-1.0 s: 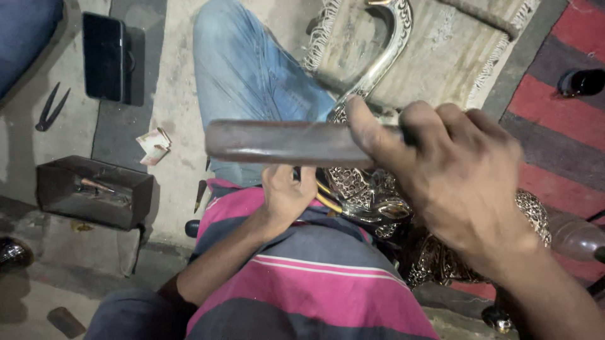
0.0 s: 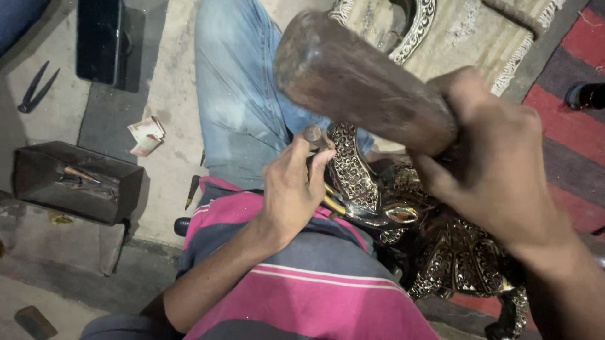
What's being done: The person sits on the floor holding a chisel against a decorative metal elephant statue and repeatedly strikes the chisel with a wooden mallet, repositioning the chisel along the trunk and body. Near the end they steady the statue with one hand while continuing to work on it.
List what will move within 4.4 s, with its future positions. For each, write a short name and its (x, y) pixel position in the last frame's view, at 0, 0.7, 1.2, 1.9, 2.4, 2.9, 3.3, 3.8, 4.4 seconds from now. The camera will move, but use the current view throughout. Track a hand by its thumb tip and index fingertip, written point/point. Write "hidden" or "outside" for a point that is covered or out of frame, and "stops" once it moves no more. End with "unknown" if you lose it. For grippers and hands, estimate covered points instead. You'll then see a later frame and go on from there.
wooden mallet: (378, 93) (436, 128) (543, 323) (449, 288) (453, 303) (452, 325) (471, 329) (463, 313) (428, 286)
small metal chisel: (315, 142) (274, 126) (371, 197) (382, 209) (379, 216) (382, 216) stops
ornate metal elephant statue: (430, 227) (430, 227) (430, 227) (432, 240) (428, 240) (423, 238) (418, 234) (418, 229) (429, 225)
left hand: (329, 150)/(319, 143) (296, 145)/(286, 126) (359, 210)/(387, 191) (359, 224)/(401, 215) (360, 217)/(402, 221) (367, 211)/(401, 221) (359, 200)/(414, 226) (364, 208)/(407, 222) (365, 204)/(403, 215)
right hand: (421, 148)/(441, 106) (501, 184)/(492, 117) outside/(508, 309) (402, 312)/(459, 290) (402, 320)/(471, 307) (407, 329)/(463, 309) (395, 324)/(466, 300) (391, 328)/(438, 302) (401, 328)/(459, 307)

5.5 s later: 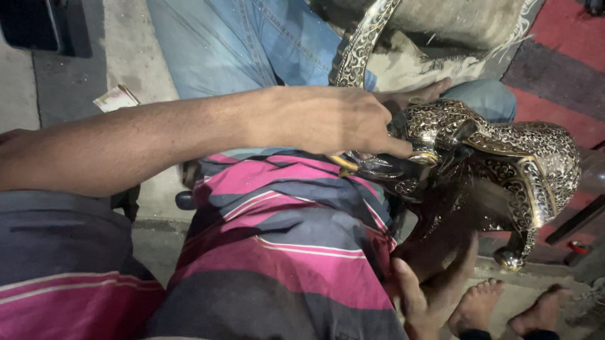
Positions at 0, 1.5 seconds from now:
wooden mallet: (447, 229) (428, 209)
left hand: (378, 151)/(415, 153) (371, 144)/(396, 145)
right hand: (395, 257)/(429, 235) (406, 260)/(462, 231)

